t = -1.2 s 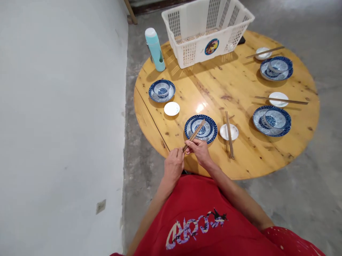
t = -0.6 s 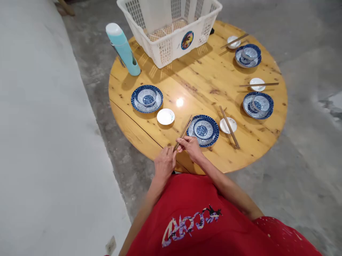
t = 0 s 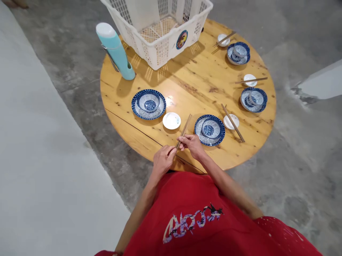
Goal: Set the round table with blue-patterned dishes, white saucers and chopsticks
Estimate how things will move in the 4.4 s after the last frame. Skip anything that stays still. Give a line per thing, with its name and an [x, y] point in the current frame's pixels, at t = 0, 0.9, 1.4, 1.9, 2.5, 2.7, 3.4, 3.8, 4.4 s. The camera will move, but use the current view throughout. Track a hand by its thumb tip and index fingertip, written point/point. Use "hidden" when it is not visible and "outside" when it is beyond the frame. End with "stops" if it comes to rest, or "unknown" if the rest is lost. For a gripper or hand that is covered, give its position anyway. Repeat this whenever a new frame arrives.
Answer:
pair of wooden chopsticks: [183, 132] [173, 123] [172, 119] [172, 120] [173, 119] [172, 119] [170, 122] stops
left hand: [175, 149]/[177, 152] [165, 142]/[167, 144] [164, 135]/[164, 136] [165, 133]/[164, 134] [166, 133]/[164, 134] [167, 133]/[164, 131] [150, 145]/[149, 142] [148, 141]/[150, 139] [142, 149]/[146, 148]
right hand: [178, 137]/[179, 142] [169, 121]/[172, 124] [178, 109]/[180, 109] [178, 111]/[179, 111] [182, 116]/[182, 116] [182, 116]/[182, 117] [190, 149]/[188, 150] [189, 151]/[187, 151] [187, 153]/[185, 154]

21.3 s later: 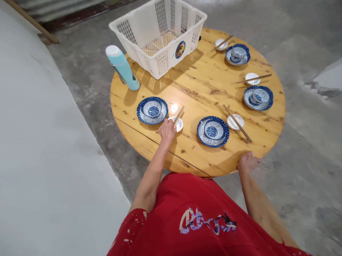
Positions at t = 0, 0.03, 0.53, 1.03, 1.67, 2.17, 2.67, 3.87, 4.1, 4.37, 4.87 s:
left hand: [175, 124]/[172, 124] [175, 124]/[172, 124] [174, 124]/[171, 124] [174, 124]/[171, 124] [139, 135]/[145, 137] [143, 135]/[148, 140] [144, 135]/[147, 137] stops

